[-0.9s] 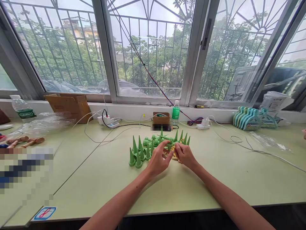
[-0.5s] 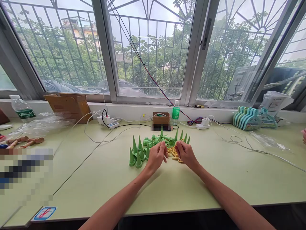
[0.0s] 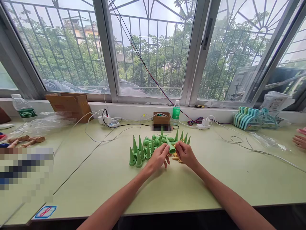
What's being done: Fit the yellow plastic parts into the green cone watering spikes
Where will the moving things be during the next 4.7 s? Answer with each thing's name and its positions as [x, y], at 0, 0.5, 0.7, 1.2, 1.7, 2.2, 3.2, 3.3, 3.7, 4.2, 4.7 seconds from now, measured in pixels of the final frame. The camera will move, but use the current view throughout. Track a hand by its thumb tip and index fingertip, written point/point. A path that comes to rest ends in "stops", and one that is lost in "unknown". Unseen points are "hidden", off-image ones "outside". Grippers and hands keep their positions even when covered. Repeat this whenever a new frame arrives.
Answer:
green cone watering spike: [171, 148] [172, 148] [170, 146] [172, 150] [172, 151] [172, 146] [170, 146] [168, 146] [172, 151] [172, 155] [171, 149]
left hand: [171, 146]/[170, 153] [172, 151]/[175, 148] [171, 149]/[172, 147] [171, 145]/[170, 155] [174, 152]/[172, 152] [170, 145]/[169, 152] [170, 150]/[170, 147] [169, 147]/[168, 149] [170, 145]/[168, 155] [173, 150]/[170, 150] [172, 147]/[169, 148]

